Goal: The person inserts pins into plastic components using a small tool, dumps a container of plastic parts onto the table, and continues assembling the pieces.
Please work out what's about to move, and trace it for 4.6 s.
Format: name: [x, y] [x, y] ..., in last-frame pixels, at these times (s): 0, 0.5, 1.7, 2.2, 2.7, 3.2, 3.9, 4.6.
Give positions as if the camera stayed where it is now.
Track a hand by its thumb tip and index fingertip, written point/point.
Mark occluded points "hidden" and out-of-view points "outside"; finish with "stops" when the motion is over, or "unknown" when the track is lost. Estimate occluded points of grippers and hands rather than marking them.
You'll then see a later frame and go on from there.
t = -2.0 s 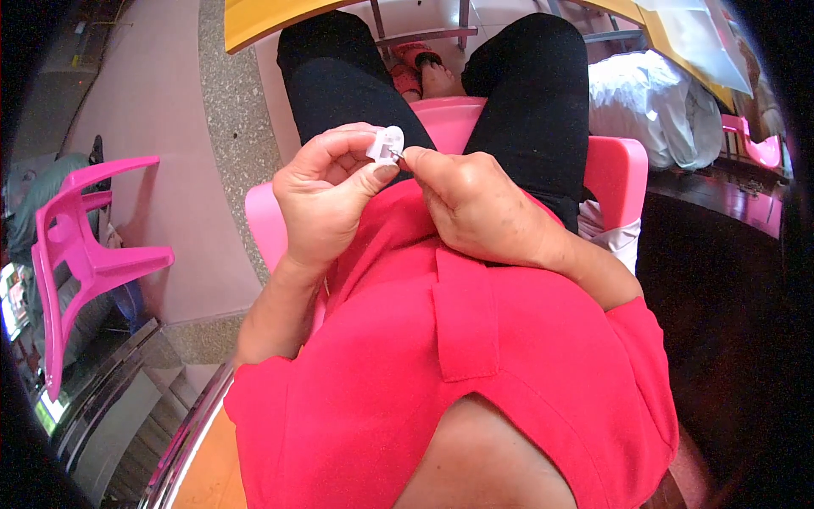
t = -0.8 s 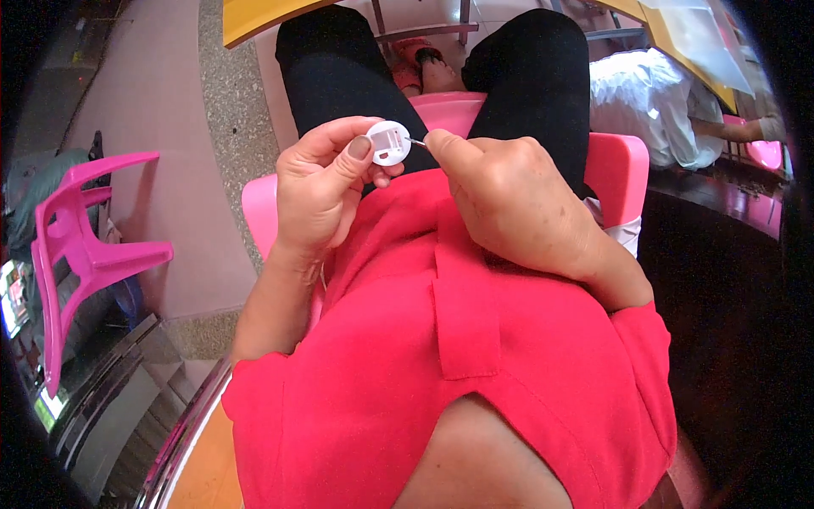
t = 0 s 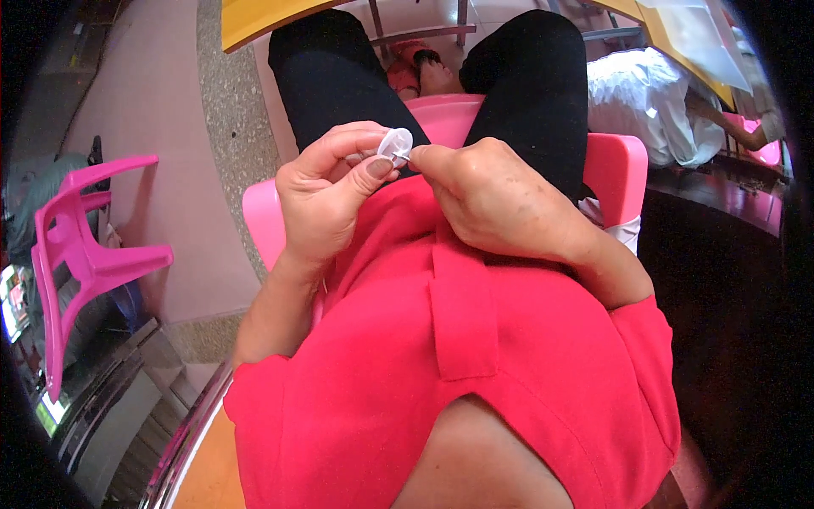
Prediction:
small round white plastic part: [396, 145] [395, 148] [391, 150] [389, 151] [392, 151] [389, 144] [395, 149] [355, 58]
small metal-tipped hand tool: [406, 158] [401, 157] [405, 157] [400, 156] [402, 158] [404, 155] [402, 158] [463, 97]
left hand: [386, 164]/[385, 136] [390, 168]/[388, 148] [370, 148]/[382, 131] [373, 151]/[382, 137] [377, 153]/[385, 137] [368, 142]/[382, 127] [379, 145]/[387, 132] [328, 52]/[343, 40]
right hand: [440, 178]/[429, 166] [438, 181]/[428, 163] [443, 175]/[430, 141] [436, 176]/[429, 144] [444, 173]/[438, 151] [450, 174]/[443, 163] [446, 180]/[436, 161] [492, 114]/[496, 114]

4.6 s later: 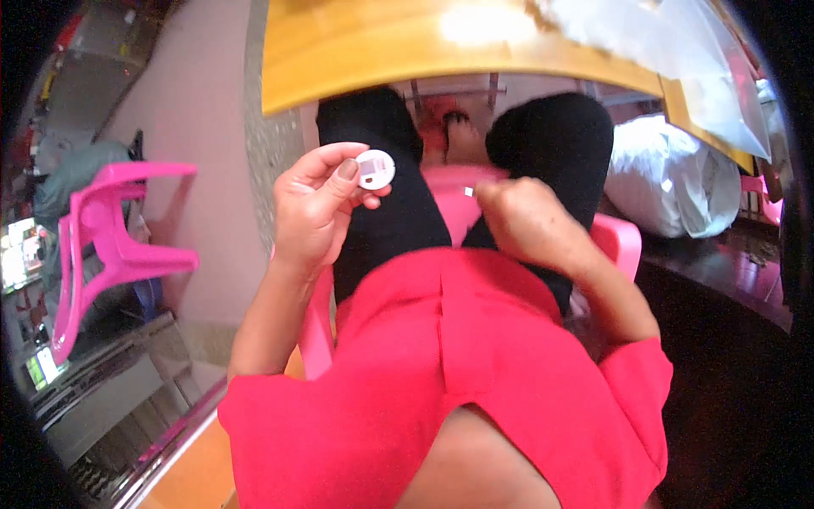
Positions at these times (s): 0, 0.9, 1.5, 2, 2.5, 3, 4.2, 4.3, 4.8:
small round white plastic part: hidden hidden [442, 95] [402, 233] [366, 251] hidden [376, 242] stops
small metal-tipped hand tool: [471, 192] [486, 176] [487, 156] [409, 211] [394, 261] [390, 262] [396, 244] stops
left hand: [352, 164]/[366, 149] outside [433, 81]/[440, 81] [383, 232]/[396, 216] [363, 272]/[362, 227] unknown
right hand: [493, 211]/[497, 210] [506, 203]/[509, 207] [501, 173]/[500, 175] [424, 235]/[423, 227] [426, 281]/[403, 265] [420, 279]/[396, 256] [419, 265]/[400, 238] [423, 266]/[403, 240] [426, 266]/[409, 239]

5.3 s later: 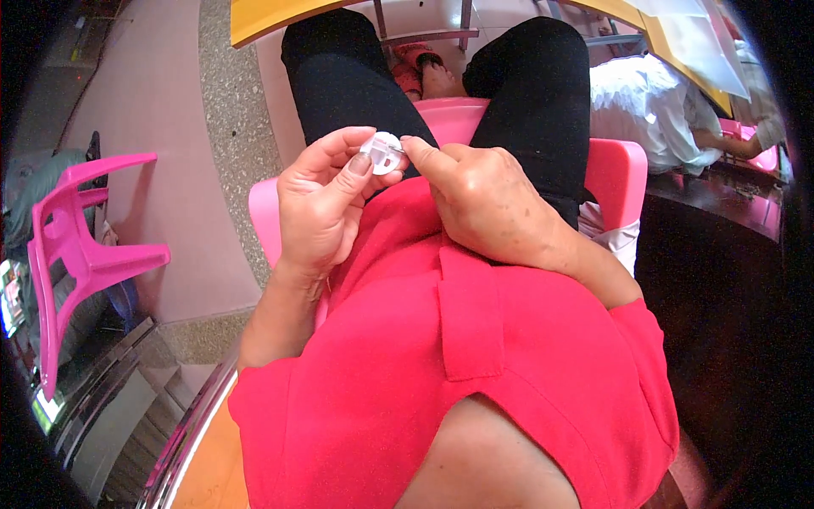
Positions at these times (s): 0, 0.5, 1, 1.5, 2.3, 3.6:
left hand: [362, 158]/[372, 130] [381, 173]/[386, 152] [380, 165]/[387, 140] [378, 169]/[382, 139] [384, 169]/[387, 142] [383, 164]/[380, 133]
right hand: [441, 180]/[417, 143] [442, 191]/[424, 161] [444, 185]/[443, 162] [441, 181]/[442, 155] [453, 189]/[446, 169] [421, 171]/[407, 178]

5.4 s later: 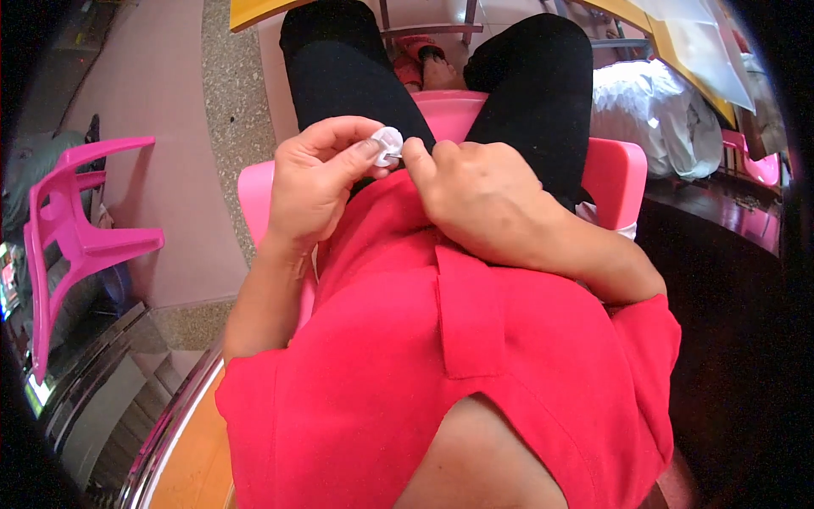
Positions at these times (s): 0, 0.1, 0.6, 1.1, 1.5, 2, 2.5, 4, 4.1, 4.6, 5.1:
small round white plastic part: [387, 145] [375, 146] [381, 153] [383, 152] [390, 170] [389, 150] [412, 93] [474, 72] [472, 72] [466, 41] outside
small metal-tipped hand tool: [398, 155] [407, 149] [394, 159] [394, 160] [397, 175] [398, 156] [428, 101] [477, 80] [471, 81] [500, 41] [484, 28]
left hand: [375, 146]/[383, 130] [356, 140]/[371, 124] [360, 141]/[380, 130] [365, 139]/[384, 132] [381, 159]/[393, 151] [373, 138]/[389, 135] [385, 73]/[406, 76] [473, 50]/[478, 62] [471, 51]/[477, 62] [446, 14]/[464, 28] outside
right hand: [441, 176]/[431, 145] [451, 181]/[429, 143] [438, 178]/[420, 138] [432, 178]/[422, 142] [425, 183]/[430, 170] [440, 167]/[434, 154] [480, 132]/[467, 109] [501, 96]/[509, 97] [496, 95]/[501, 100] [515, 72]/[517, 40] [517, 60]/[505, 31]

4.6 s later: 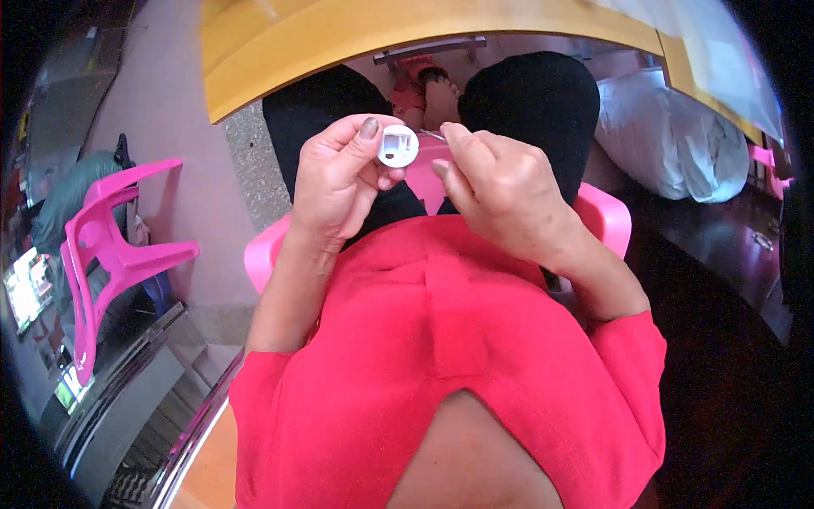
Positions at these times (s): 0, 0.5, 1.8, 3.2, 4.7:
small round white plastic part: [397, 146] [365, 116] hidden hidden hidden
small round white plastic part: hidden hidden [441, 33] [364, 137] [374, 138]
small metal-tipped hand tool: [435, 135] [421, 118] [484, 49] [394, 148] [402, 145]
left hand: [371, 123]/[397, 125] [332, 92]/[359, 87] [426, 42]/[424, 20] [349, 151]/[362, 114] [367, 153]/[377, 116]
right hand: [453, 167]/[452, 133] [461, 147]/[442, 120] [480, 92]/[468, 85] [433, 177]/[401, 131] [453, 169]/[407, 126]

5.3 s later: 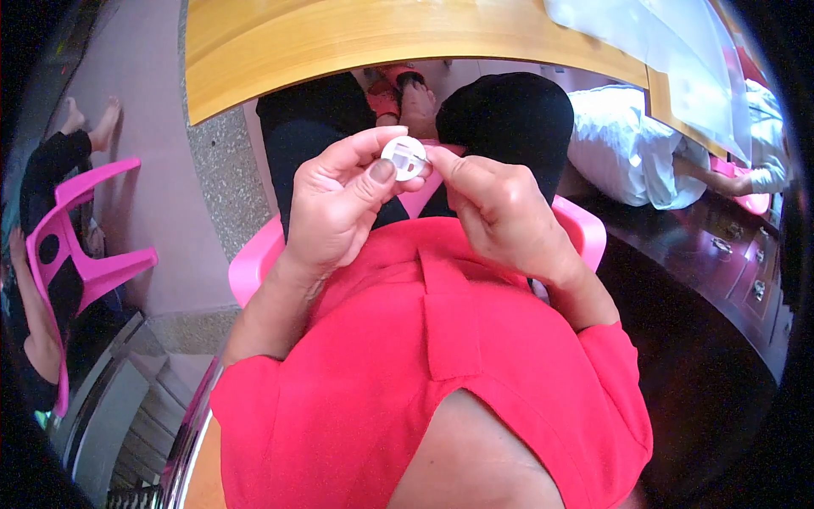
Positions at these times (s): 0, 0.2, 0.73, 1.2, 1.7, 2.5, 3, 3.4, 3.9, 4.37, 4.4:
small round white plastic part: [403, 158] [402, 157] [400, 160] [409, 176] [404, 170] [405, 180] [401, 168] [399, 157] stops
small metal-tipped hand tool: [424, 160] [425, 157] [420, 160] [418, 173] [417, 168] [415, 180] [411, 173] [425, 151] [417, 161] stops
left hand: [388, 170]/[403, 138] [380, 159]/[399, 133] [379, 161]/[399, 137] [399, 181]/[408, 154] [389, 175]/[402, 143] [397, 186]/[405, 158] [393, 167]/[399, 147] [394, 158]/[398, 133] [394, 164]/[396, 131] stops
right hand: [462, 193]/[429, 154] [471, 188]/[437, 143] [454, 196]/[437, 149] [454, 206]/[440, 159] [456, 202]/[443, 154] [446, 206]/[452, 184] [439, 201]/[443, 172] [449, 189]/[454, 173] [438, 196]/[442, 185] [435, 200]/[434, 186] [436, 200]/[435, 185]

